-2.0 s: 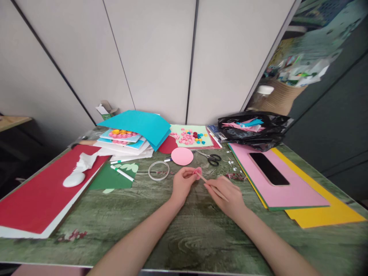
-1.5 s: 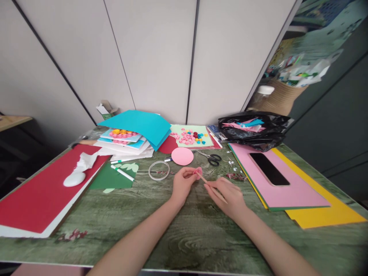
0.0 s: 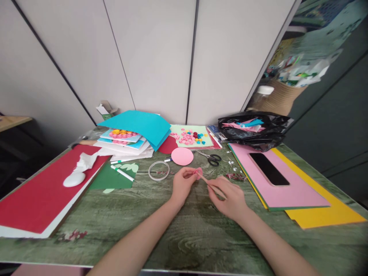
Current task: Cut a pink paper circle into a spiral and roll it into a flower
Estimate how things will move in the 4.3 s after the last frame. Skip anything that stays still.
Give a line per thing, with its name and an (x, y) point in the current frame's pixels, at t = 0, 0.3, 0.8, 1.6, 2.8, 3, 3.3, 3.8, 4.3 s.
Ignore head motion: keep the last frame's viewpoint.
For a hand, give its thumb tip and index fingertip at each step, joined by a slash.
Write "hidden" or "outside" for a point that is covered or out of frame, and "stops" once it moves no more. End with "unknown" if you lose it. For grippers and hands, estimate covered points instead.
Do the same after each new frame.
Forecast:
right hand: (211, 188)/(207, 186) (209, 188)/(207, 189) (209, 187)/(216, 194) (210, 185)/(215, 193) (210, 188)/(207, 188) (210, 188)/(208, 189) (209, 188)/(207, 187) (210, 189)/(205, 185) (209, 187)/(212, 191)

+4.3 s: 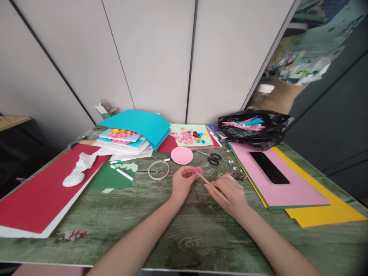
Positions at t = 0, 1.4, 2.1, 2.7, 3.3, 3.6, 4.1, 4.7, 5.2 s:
right hand: (209, 186)/(212, 190) (209, 187)/(209, 186) (210, 185)/(213, 191) (212, 185)/(210, 183) (210, 183)/(214, 187) (212, 184)/(210, 182) (210, 186)/(217, 195) (212, 187)/(207, 183) (210, 186)/(214, 192)

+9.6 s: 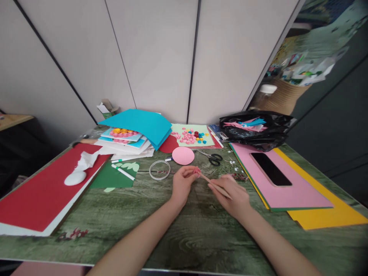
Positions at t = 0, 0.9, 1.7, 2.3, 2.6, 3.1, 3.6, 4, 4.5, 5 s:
thin wooden stick: (214, 186) (214, 186) (213, 186) (212, 187) (211, 188) (211, 187) (210, 187) (209, 187) (215, 173) (213, 172)
left hand: (200, 174)/(197, 168) (200, 175)/(197, 170) (200, 175)/(196, 169) (199, 174)/(197, 169) (199, 173)/(197, 169) (199, 173)/(197, 169) (198, 173)/(198, 169) (198, 173)/(198, 169) (194, 168)/(192, 165) (201, 174)/(198, 168)
right hand: (212, 188)/(210, 185) (212, 187)/(209, 185) (212, 188)/(206, 184) (210, 189)/(207, 188) (210, 189)/(207, 188) (210, 190)/(207, 188) (210, 191)/(206, 189) (210, 191)/(207, 189) (217, 181)/(210, 175) (219, 172)/(210, 167)

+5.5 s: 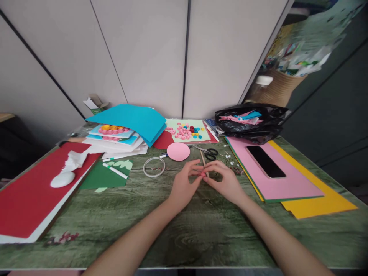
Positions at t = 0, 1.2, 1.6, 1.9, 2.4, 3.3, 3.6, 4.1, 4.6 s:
left hand: (202, 177)/(200, 163) (204, 177)/(202, 169) (202, 176)/(200, 168) (204, 178)/(202, 170) (202, 175)/(198, 169) (202, 179)/(202, 171) (203, 180)/(204, 171) (202, 178)/(201, 165) (202, 178)/(201, 162)

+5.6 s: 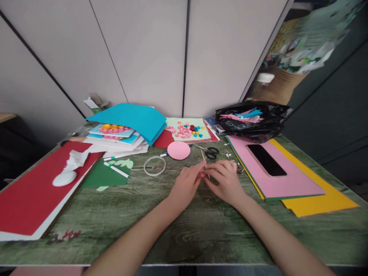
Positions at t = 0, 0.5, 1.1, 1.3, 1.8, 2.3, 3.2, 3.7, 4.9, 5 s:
left hand: (201, 177)/(205, 163) (204, 176)/(201, 160) (201, 177)/(203, 160) (204, 177)/(201, 159) (202, 176)/(204, 161) (202, 179)/(201, 161) (203, 177)/(194, 160) (207, 176)/(203, 168) (207, 178)/(209, 173) (207, 176)/(209, 172)

